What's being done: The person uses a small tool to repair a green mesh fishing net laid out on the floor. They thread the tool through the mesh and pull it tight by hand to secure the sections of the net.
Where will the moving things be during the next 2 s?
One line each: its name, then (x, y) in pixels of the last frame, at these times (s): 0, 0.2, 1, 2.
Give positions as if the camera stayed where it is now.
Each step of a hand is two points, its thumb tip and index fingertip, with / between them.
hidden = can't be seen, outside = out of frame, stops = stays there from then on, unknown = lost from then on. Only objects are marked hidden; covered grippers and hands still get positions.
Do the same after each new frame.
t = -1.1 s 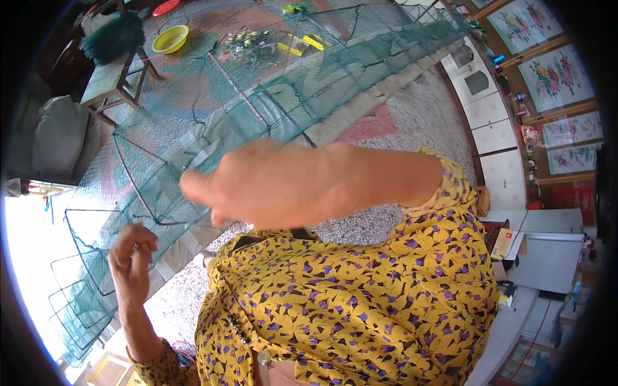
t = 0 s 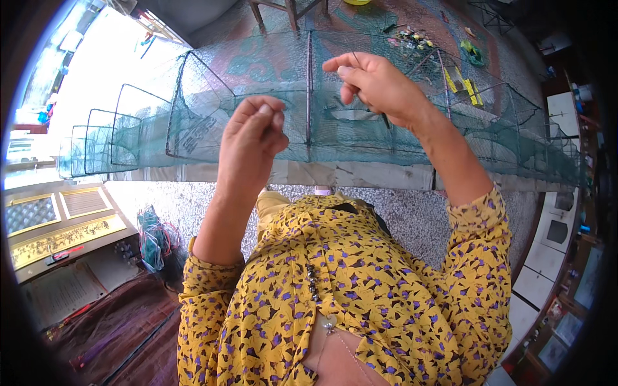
thin dark netting needle: (375, 98) (349, 93) (350, 110) (355, 132)
left hand: (266, 106)/(277, 104) (303, 131)/(299, 123) (312, 122)/(297, 117) (301, 139)/(291, 139)
right hand: (339, 71)/(326, 68) (323, 86)/(310, 78) (342, 121)/(340, 110) (339, 135)/(339, 131)

